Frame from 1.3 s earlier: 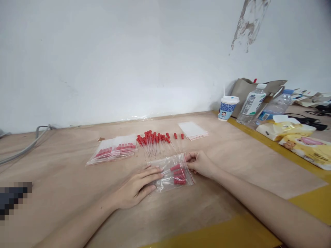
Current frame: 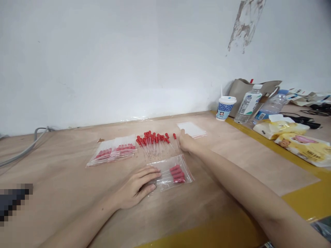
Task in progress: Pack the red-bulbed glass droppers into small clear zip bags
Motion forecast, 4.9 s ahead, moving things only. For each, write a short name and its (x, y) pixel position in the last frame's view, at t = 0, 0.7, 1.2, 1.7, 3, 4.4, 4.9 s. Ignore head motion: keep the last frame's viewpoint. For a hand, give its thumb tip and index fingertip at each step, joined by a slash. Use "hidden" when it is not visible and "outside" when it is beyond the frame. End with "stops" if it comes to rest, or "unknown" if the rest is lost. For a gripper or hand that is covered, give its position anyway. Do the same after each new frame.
clear zip bag: (170, 173) (170, 173) (170, 173) (169, 173) (170, 173) (136, 161) (111, 148)
red-bulbed glass dropper: (181, 138) (190, 150) (181, 162) (179, 161) (169, 167) hidden hidden
left hand: (153, 185)/(163, 176) (153, 186)/(163, 175) (153, 186)/(163, 173) (154, 186)/(163, 174) (154, 186)/(164, 176) (139, 161)/(136, 151) (111, 146)/(111, 140)
right hand: (181, 142)/(181, 134) (191, 148)/(196, 145) (184, 162)/(187, 159) (181, 163)/(185, 158) (181, 156)/(182, 158) (181, 161)/(181, 161) (190, 133)/(192, 133)

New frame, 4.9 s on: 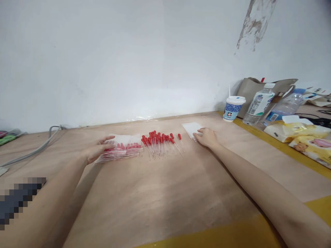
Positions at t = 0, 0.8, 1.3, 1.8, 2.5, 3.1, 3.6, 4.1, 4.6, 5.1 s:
clear zip bag: (195, 130) (170, 143) (162, 172) (163, 174) (166, 173) (165, 172) (171, 172) (171, 172) (172, 169) (173, 170)
red-bulbed glass dropper: hidden hidden (173, 144) (174, 143) (196, 151) (185, 168) (181, 171) (177, 174) (177, 178) (177, 178)
left hand: (118, 144)/(117, 138) (133, 162)/(135, 154) (153, 188)/(162, 175) (162, 177)/(169, 175) (172, 185)/(179, 174) (171, 184)/(175, 164) (165, 181)/(167, 177) (163, 189)/(169, 177) (160, 185)/(170, 177) (159, 185)/(169, 178)
right hand: (195, 133)/(197, 134) (178, 147)/(174, 148) (176, 145)/(176, 147) (176, 143)/(176, 145) (193, 148)/(200, 140) (190, 171)/(190, 165) (189, 172)/(185, 171) (187, 164)/(189, 171) (191, 164)/(190, 164) (179, 139)/(180, 135)

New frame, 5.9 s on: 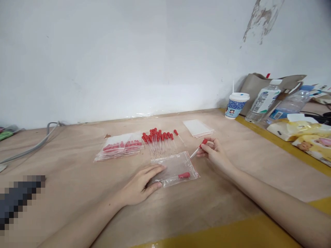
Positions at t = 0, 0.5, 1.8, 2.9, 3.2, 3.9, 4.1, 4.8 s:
red-bulbed glass dropper: (199, 148) (183, 171) (178, 175) stops
red-bulbed glass dropper: (178, 136) (178, 136) (202, 143) (181, 168) (176, 171) stops
red-bulbed glass dropper: hidden hidden hidden hidden (173, 142) (174, 141) (187, 135) (196, 151)
right hand: (200, 144)/(205, 140) (192, 169)/(192, 167) (201, 140)/(206, 133) (192, 165)/(190, 164) (188, 166)/(185, 168) (175, 142)/(175, 134) (186, 137)/(185, 128) (195, 149)/(198, 144)

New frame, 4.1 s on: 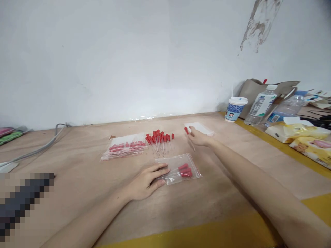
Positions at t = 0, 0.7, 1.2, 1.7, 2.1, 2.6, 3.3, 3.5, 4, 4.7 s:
red-bulbed glass dropper: (189, 136) (197, 151) (188, 163) (177, 167) (177, 167) (177, 167) (177, 167) (177, 167) hidden hidden
red-bulbed glass dropper: hidden hidden hidden (172, 141) (173, 139) (179, 135) (196, 149) (191, 153) (181, 164) (177, 165)
right hand: (188, 138)/(187, 130) (197, 149)/(199, 145) (193, 161)/(190, 159) (189, 159)/(190, 163) (171, 138)/(174, 137) (177, 134)/(177, 127) (195, 149)/(201, 143) (196, 151)/(198, 150) (188, 159)/(184, 160) (185, 164)/(184, 163)

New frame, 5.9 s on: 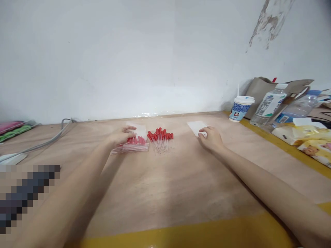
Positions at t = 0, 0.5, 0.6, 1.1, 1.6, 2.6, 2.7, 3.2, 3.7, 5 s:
clear zip bag: (200, 127) (200, 128) (198, 128) (167, 168) stops
red-bulbed glass dropper: hidden hidden hidden (172, 141) (173, 141) (196, 148) (195, 148) (195, 150) (194, 150) (187, 162)
left hand: (138, 135)/(137, 130) (134, 136)/(134, 133) (133, 133)/(132, 129) (160, 170)/(168, 164) (166, 184)/(175, 172) (165, 179)/(174, 172) (164, 179)/(174, 172) (162, 180)/(180, 178) (161, 180)/(179, 178) (165, 175)/(170, 164)
right hand: (200, 133)/(199, 133) (198, 132)/(198, 137) (199, 129)/(197, 131) (181, 175)/(173, 172) (174, 139)/(176, 134) (191, 149)/(199, 138) (191, 149)/(198, 140) (190, 150)/(198, 143) (191, 151)/(196, 142) (191, 161)/(189, 159)

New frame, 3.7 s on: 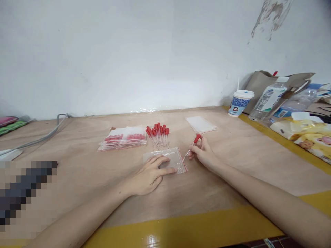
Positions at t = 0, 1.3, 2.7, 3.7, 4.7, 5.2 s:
clear zip bag: (165, 161) (166, 161) (170, 162) (173, 162) stops
red-bulbed glass dropper: (193, 145) (186, 156) (177, 165) (177, 171) stops
red-bulbed glass dropper: hidden hidden hidden (167, 136) (178, 135) (184, 134)
left hand: (160, 174)/(177, 172) (164, 170)/(168, 159) (166, 173)/(173, 160) (161, 173)/(170, 168) stops
right hand: (189, 146)/(195, 137) (189, 156)/(187, 154) (182, 161)/(185, 159) (189, 163)/(187, 152) (172, 135)/(178, 129) (182, 133)/(185, 126)

